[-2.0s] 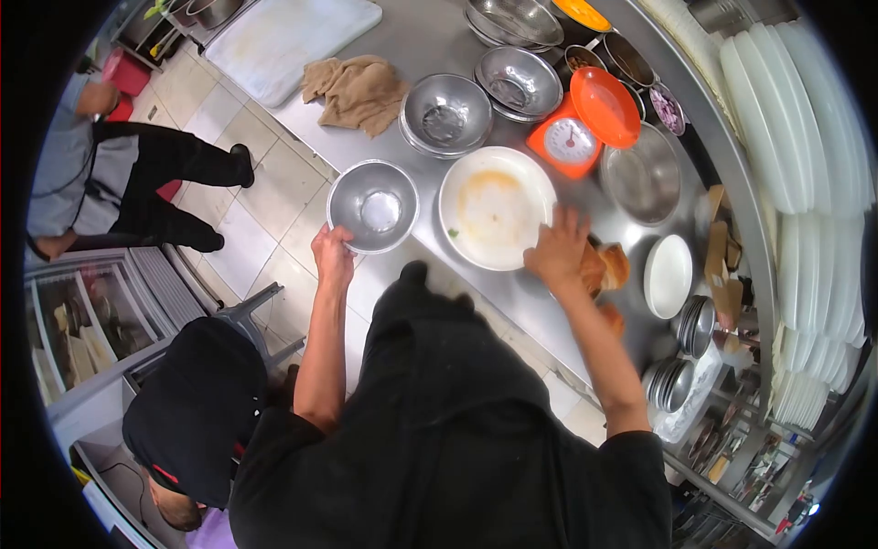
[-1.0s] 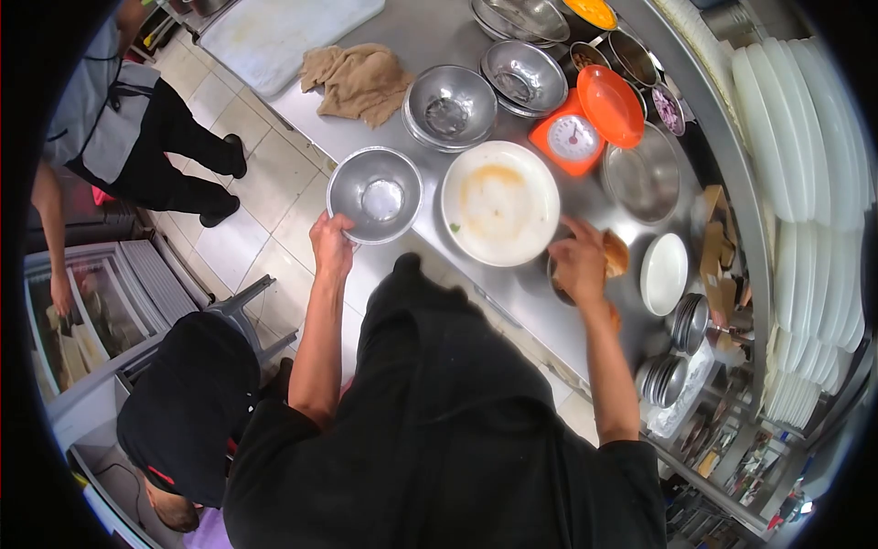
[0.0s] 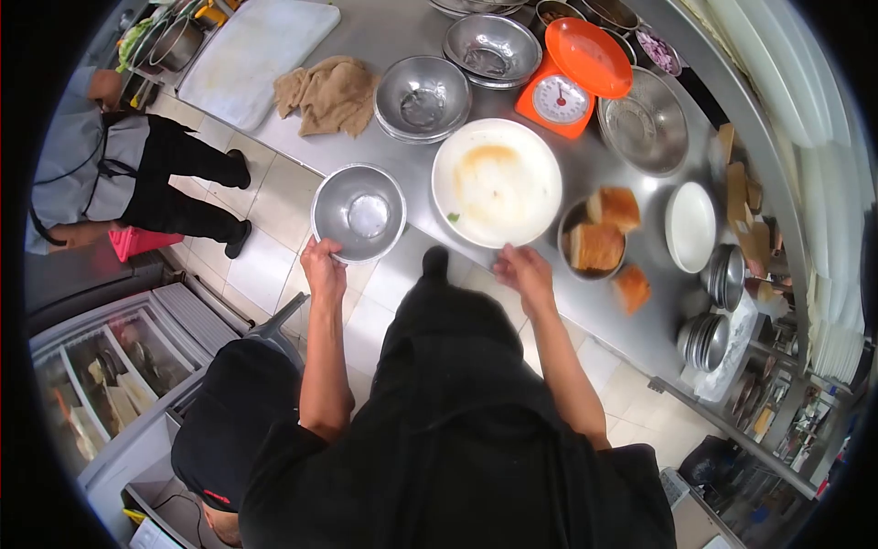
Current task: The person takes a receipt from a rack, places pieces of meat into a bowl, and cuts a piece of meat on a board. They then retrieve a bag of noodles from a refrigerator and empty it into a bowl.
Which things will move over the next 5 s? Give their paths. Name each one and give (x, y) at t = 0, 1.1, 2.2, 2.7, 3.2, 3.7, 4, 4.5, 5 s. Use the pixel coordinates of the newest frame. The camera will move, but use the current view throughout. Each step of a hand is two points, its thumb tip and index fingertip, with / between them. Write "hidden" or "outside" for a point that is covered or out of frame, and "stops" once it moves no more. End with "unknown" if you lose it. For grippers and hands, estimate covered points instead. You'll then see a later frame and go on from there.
small steel bowl: (359, 213) (387, 289) (379, 167) (405, 184) (427, 210) (470, 192) (551, 246) (582, 285) (587, 275)
large stained white plate: (497, 183) (526, 326) (485, 183) stops
steel bowl of pork belly chunks: (593, 240) (593, 240) (593, 240) (591, 238) (586, 183) stops
golden-skinned pork belly chunk: (631, 288) (631, 288) (631, 288) (631, 288) (631, 288) (631, 288) (631, 288) (632, 284) (619, 275)
left hand: (335, 246)/(333, 233) (361, 311)/(353, 309) (342, 195)/(338, 180) (365, 212)/(358, 203) (385, 233)/(373, 231) (423, 209)/(422, 194) (507, 244)/(520, 229) (556, 279)/(560, 271) (501, 287)/(491, 267)
right hand: (508, 247)/(508, 249) (547, 382)/(537, 368) (512, 265)/(508, 259) (588, 265)/(585, 258) (593, 207)/(585, 207) (594, 249)/(588, 249) (620, 323)/(617, 329) (621, 304)/(651, 268) (629, 281)/(615, 256)

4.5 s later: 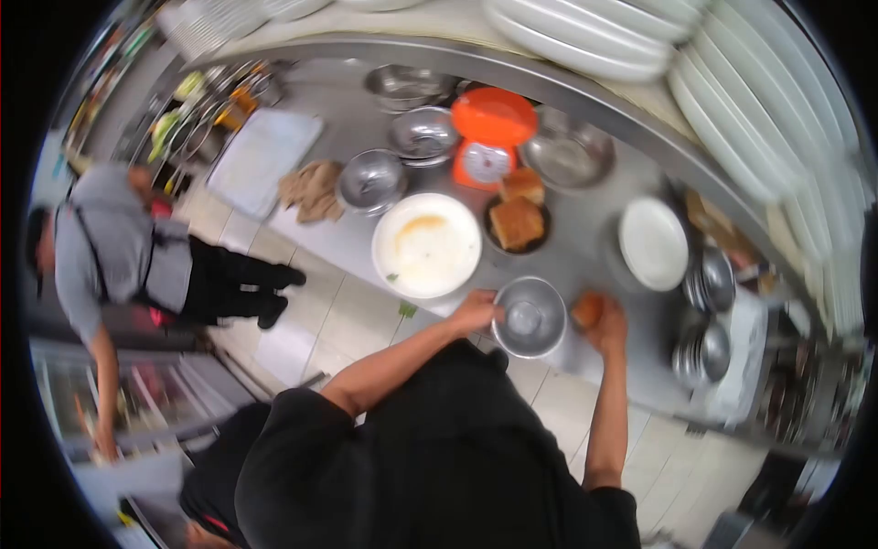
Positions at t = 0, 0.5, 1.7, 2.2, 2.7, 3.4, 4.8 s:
golden-skinned pork belly chunk: (589, 310) (532, 289) (284, 237) (236, 194) (242, 165) (229, 155) (279, 94)
left hand: (501, 316)/(507, 309) (428, 316)/(424, 304) (281, 235)/(291, 232) (207, 235)/(211, 239) (210, 190)/(215, 197) (211, 161)/(235, 153) (247, 96)/(294, 82)
right hand: (582, 332)/(606, 290) (532, 289)/(529, 275) (289, 253)/(271, 212) (223, 196)/(241, 186) (240, 175)/(244, 151) (215, 164)/(233, 137) unknown

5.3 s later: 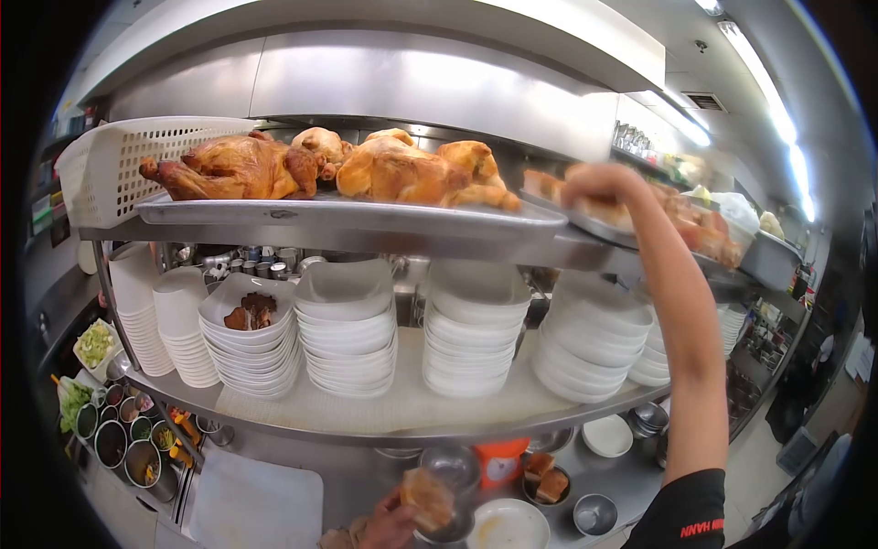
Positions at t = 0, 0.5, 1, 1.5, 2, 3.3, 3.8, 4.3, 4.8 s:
golden-skinned pork belly chunk: (427, 500) (456, 462) (685, 196) (641, 212) hidden hidden hidden hidden hidden
pale layered pork belly chunk: (587, 199) (627, 168) (752, 252) (690, 363) (466, 503) (277, 532) (260, 516) stops
yellow-handled knife: (181, 456) (181, 456) (181, 456) (181, 456) (181, 456) (181, 456) (176, 455) (146, 440) (154, 487)
left hand: (407, 506)/(417, 483) (448, 484)/(443, 431) (706, 220)/(646, 164) (639, 221)/(624, 191) (401, 518)/(395, 513) (220, 534)/(224, 538) (176, 453)/(169, 451) (145, 436)/(143, 435) (137, 493)/(137, 491)
right hand: (566, 204)/(579, 203) (635, 191)/(618, 145) (765, 258)/(756, 206) (671, 390)/(707, 321) (468, 514)/(460, 475) (287, 525)/(260, 522) (257, 514)/(277, 516) (263, 515)/(268, 507) (267, 519)/(272, 510)

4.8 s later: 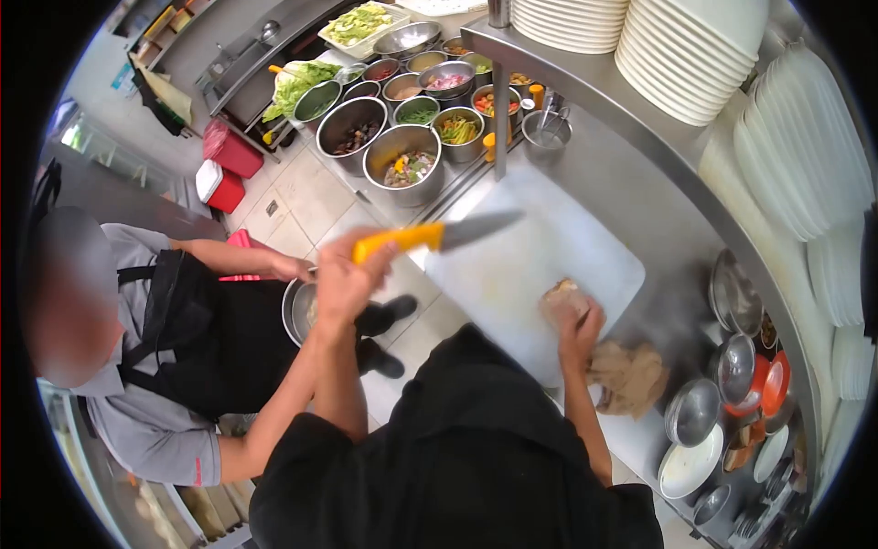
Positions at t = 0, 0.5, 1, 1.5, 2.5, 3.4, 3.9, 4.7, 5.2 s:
pale layered pork belly chunk: (562, 303) (577, 313) (580, 319) (579, 315) (575, 313) stops
yellow-handled knife: (439, 235) (553, 318) (577, 353) (572, 350) (588, 337) (581, 339) (580, 339) (572, 322) (546, 326)
left hand: (392, 248)/(390, 239) (511, 370)/(496, 365) (529, 387)/(506, 393) (525, 386)/(498, 396) (549, 368)/(522, 377) (548, 371)/(519, 383) (553, 362)/(525, 373) (535, 352)/(508, 366) (511, 353)/(482, 370)
right hand: (572, 308)/(585, 298) (583, 325)/(597, 312) (586, 330)/(602, 319) (586, 327)/(601, 315) (590, 327)/(602, 318) (593, 327)/(603, 317) (592, 325)/(601, 316) (588, 319)/(602, 311) (578, 312)/(590, 303)

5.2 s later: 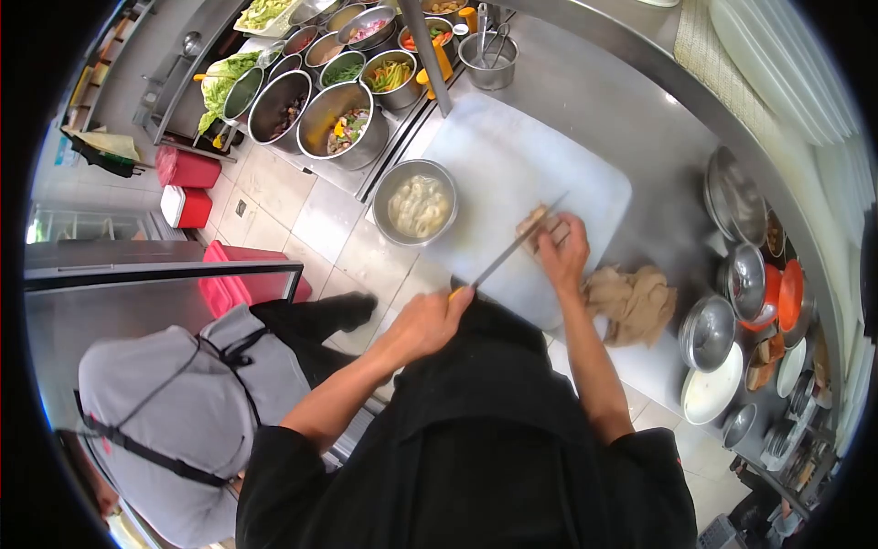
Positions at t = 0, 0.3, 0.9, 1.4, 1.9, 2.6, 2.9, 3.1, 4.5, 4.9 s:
pale layered pork belly chunk: (542, 229) (542, 229) (537, 227) (535, 241) (540, 241) (624, 333) (663, 462) (657, 500) (723, 440) (699, 402)
yellow-handled knife: (508, 250) (510, 247) (538, 228) (431, 172) (331, 202) (353, 173) stops
steel mixing bowl: (708, 334) (708, 334) (708, 334) (708, 334) (708, 334) (708, 334) (708, 334) (708, 334) (706, 424) (693, 397)
left hand: (471, 287)/(448, 313) (477, 275)/(449, 304) (510, 256)/(486, 279) (386, 225)/(360, 244) (312, 212)/(292, 241) (402, 141)/(390, 137) (691, 334)/(677, 317) (701, 347)/(686, 332) (699, 429)/(700, 424) (670, 410)/(669, 405)
right hand: (547, 232)/(559, 219) (547, 234)/(558, 220) (547, 233)/(558, 221) (551, 268)/(529, 207) (558, 258)/(539, 221) (601, 352)/(631, 321) (651, 471)/(671, 453) (647, 504)/(664, 493) (709, 453)/(743, 426) (719, 443)/(742, 426)

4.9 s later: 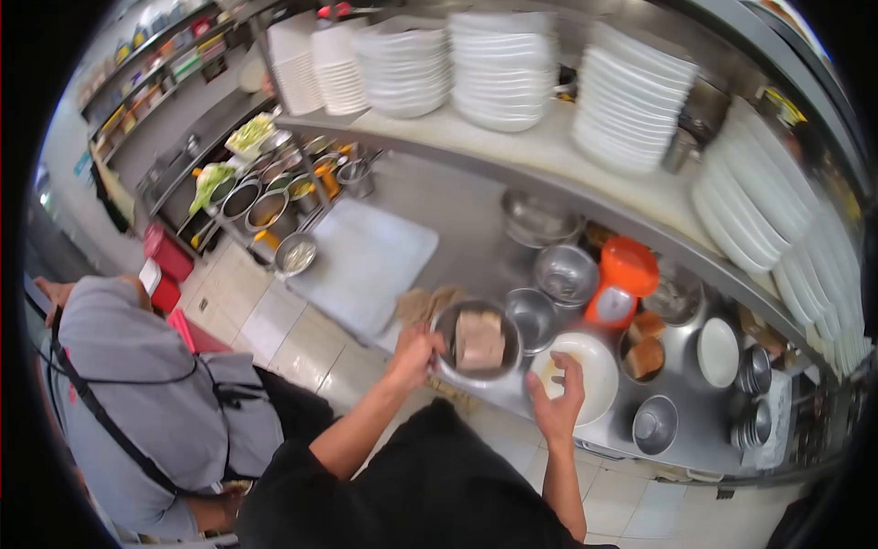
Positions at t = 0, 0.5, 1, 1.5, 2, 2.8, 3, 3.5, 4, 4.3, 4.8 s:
small steel bowl: (654, 424) (654, 424) (654, 424) (654, 424) (654, 424) (654, 424) (654, 424) (654, 424) (654, 424) (656, 428) (781, 418)
pale layered pork belly chunk: (479, 340) (371, 207) (402, 173) hidden hidden hidden hidden hidden hidden hidden hidden
steel mixing bowl: (476, 342) (381, 209) (412, 177) hidden hidden (444, 178) (444, 178) (444, 178) (444, 178) (444, 178) hidden
brown cloth: (425, 307) (436, 310) (443, 310) (443, 306) (446, 312) (438, 309) (444, 319) (459, 327) (466, 307) (460, 309) (457, 307)
left hand: (439, 344)/(435, 338) (356, 219)/(354, 222) (391, 174)/(394, 176) (414, 175)/(416, 176) (443, 217)/(448, 211) (425, 320)/(419, 305) (430, 327)/(423, 311) (451, 344)/(460, 312) (461, 313)/(463, 286) stops
right hand: (527, 378)/(551, 354) (426, 325)/(460, 298) (428, 326)/(470, 298) (435, 325)/(463, 296) (441, 327)/(462, 301) (430, 323)/(440, 302) (435, 333)/(443, 313) (457, 342)/(470, 322) (632, 441)/(648, 455) (651, 454)/(646, 457) (774, 436)/(767, 438)

